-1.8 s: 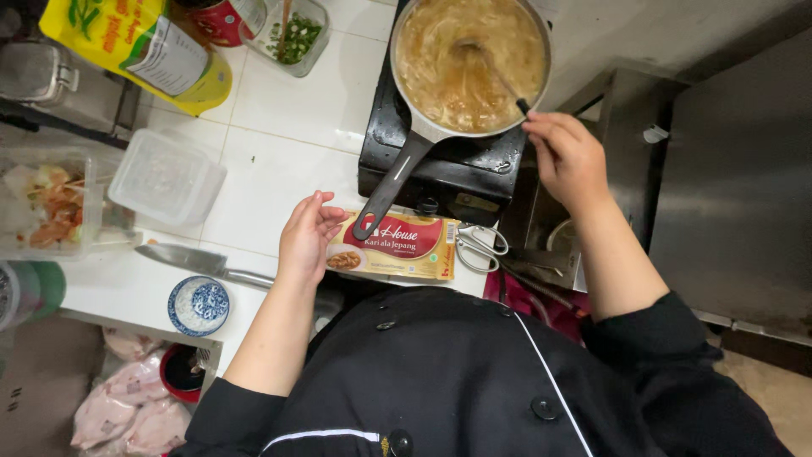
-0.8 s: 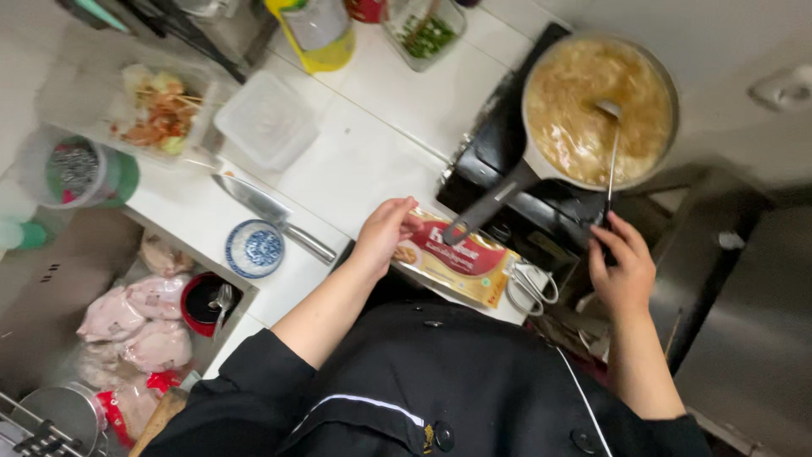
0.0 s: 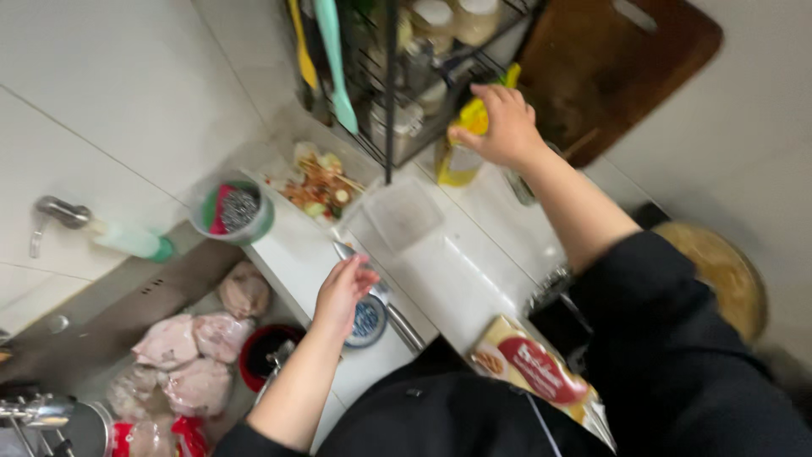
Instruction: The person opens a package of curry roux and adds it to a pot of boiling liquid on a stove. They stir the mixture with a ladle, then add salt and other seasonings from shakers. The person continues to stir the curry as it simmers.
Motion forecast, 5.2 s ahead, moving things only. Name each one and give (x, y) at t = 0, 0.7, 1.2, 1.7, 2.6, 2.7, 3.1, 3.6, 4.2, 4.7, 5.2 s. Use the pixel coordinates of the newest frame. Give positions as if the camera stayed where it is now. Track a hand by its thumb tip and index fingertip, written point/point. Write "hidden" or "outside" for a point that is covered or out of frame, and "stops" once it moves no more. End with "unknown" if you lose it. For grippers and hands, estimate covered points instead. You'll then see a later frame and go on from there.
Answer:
metal seasoning shaker: (416, 61) (433, 30) (457, 202) (616, 257) (797, 291) (786, 291) (782, 246) outside outside (784, 266) (770, 275)
left hand: (354, 260)/(365, 261) (302, 260)/(304, 250) (449, 228)/(438, 173) (611, 287)/(605, 234) (588, 323)/(580, 293) (566, 326)/(557, 297) (564, 318)/(554, 290) (559, 310)/(550, 284) (564, 308)/(555, 283) (538, 302)/(530, 280) (533, 303)/(524, 283)
right hand: (455, 137)/(479, 88) (417, 55)/(444, 11) (443, 228)/(469, 174) (632, 287)/(656, 233) (775, 316)/(803, 282) (762, 316)/(784, 282) (760, 269)/(779, 238) outside outside (756, 295)/(776, 264) (752, 302)/(771, 272)

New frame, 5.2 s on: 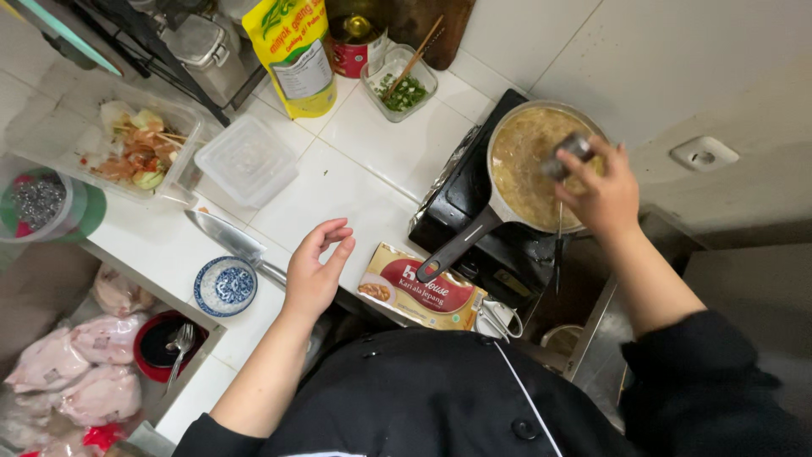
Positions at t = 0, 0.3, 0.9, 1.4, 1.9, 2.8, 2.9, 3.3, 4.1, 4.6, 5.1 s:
metal seasoning shaker: (566, 156) (562, 109) (632, 135) (628, 171) (504, 82) outside outside stops
flip-top jar of pale seasoning powder: hidden hidden hidden hidden hidden outside outside outside outside outside (119, 37)
left hand: (350, 241)/(344, 222) (346, 242)/(340, 223) (360, 230)/(356, 211) (357, 225)/(352, 207) (257, 225)/(252, 209) (163, 246)/(164, 237) (165, 239)/(166, 230) (191, 204)/(191, 196) (215, 187)/(216, 183) (194, 203)/(188, 198) (200, 128)/(8, 34)
right hand: (559, 185)/(563, 153) (552, 137)/(558, 104) (617, 159)/(628, 130) (610, 192)/(624, 165) (530, 73)/(522, 79) outside outside outside outside outside (142, 38)/(167, 25)

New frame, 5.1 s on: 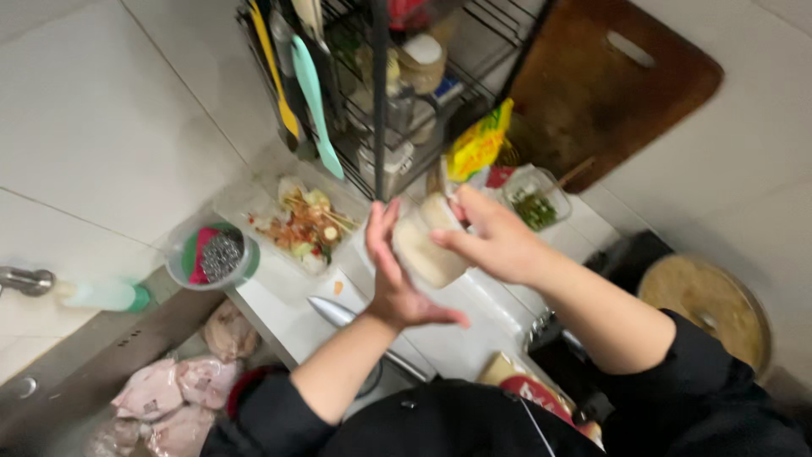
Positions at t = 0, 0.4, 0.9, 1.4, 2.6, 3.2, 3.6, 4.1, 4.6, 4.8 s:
flip-top jar of pale seasoning powder: (431, 240) (551, 387) outside outside (761, 450) outside outside outside outside outside
small metal spoon: (445, 180) (550, 356) outside outside (803, 438) outside outside outside outside outside
left hand: (467, 319)/(373, 244) (473, 292)/(548, 321) (631, 410)/(665, 398) (677, 420)/outside (625, 353)/(656, 346) (639, 365)/(666, 359) (703, 388)/(732, 393) (650, 351)/(675, 351) (686, 375)/(713, 381) (678, 370)/(707, 377)
right hand: (440, 236)/(450, 218) (547, 410)/(545, 339) outside/(752, 455) outside/(770, 445) (780, 423)/(782, 418) outside outside outside (780, 453)/(776, 446) (769, 441)/(766, 433)

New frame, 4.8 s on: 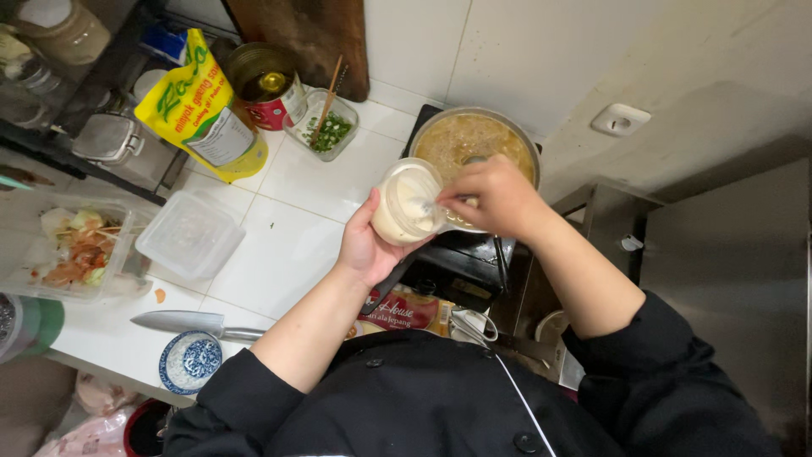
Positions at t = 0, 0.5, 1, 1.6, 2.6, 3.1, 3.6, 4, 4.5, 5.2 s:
flip-top jar of pale seasoning powder: (407, 207) (362, 226) (322, 241) (184, 192) outside stops
small metal spoon: (439, 203) (486, 134) (300, 205) hidden (34, 4) outside stops
clear bottle of dark sauce: hidden hidden hidden hidden outside outside outside outside outside (371, 209)
left hand: (371, 188)/(412, 183) (315, 205)/(369, 200) (265, 229)/(315, 215) (183, 247)/(148, 238) (53, 228)/(26, 219) (57, 250)/(46, 241) (39, 283)/(35, 275) (37, 278)/(33, 267) (54, 291)/(53, 280) (246, 258)/(247, 243)
right hand: (449, 207)/(444, 201) (479, 164)/(483, 163) (321, 270)/(316, 208) (126, 184)/(170, 184) outside unknown

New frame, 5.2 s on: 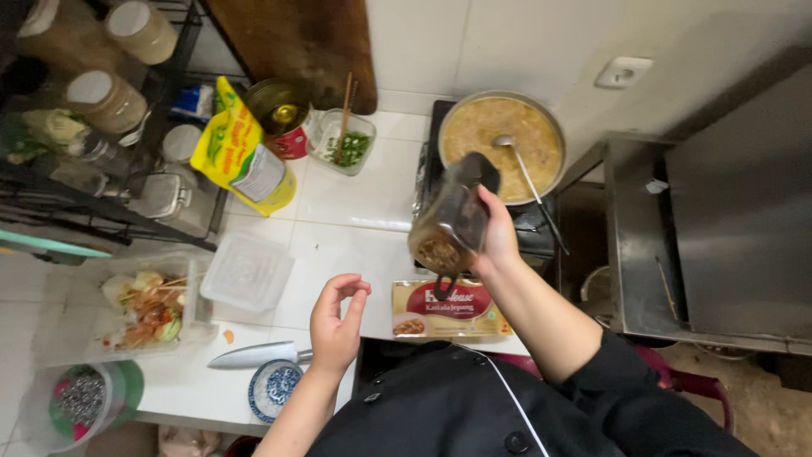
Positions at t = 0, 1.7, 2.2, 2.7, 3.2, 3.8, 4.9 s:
metal ladle with black handle: (525, 175) (525, 175) (525, 175) (525, 175) (546, 166) (535, 146) (534, 134)
left hand: (361, 294)/(357, 280) (223, 361)/(218, 351) (209, 376)/(208, 363) (320, 318)/(307, 287) (427, 285)/(423, 262) (415, 278)/(409, 262) (411, 277)/(407, 262)

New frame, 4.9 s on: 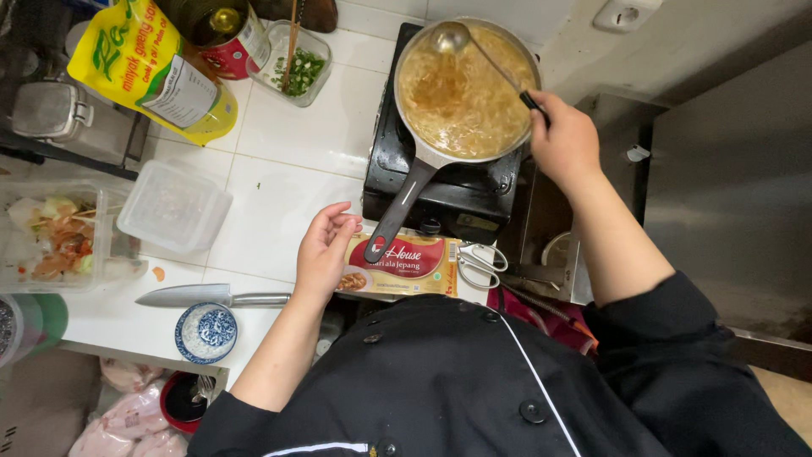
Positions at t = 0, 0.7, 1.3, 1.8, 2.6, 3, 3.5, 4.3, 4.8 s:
metal ladle with black handle: (497, 69) (484, 112) (545, 144) (533, 135) (486, 77) (513, 55) (505, 94) (527, 84) (519, 100)
left hand: (351, 224)/(350, 206) (347, 226)/(345, 209) (369, 219)/(368, 201) (400, 232)/(389, 206) (386, 230)/(377, 206) (378, 227)/(369, 202) stops
right hand: (533, 115)/(532, 96) (530, 140)/(524, 126) (596, 186)/(587, 166) (573, 174)/(566, 155) (525, 104)/(519, 94) (550, 100)/(547, 83) (542, 118)/(538, 110) (559, 121)/(557, 108) (568, 128)/(562, 117)

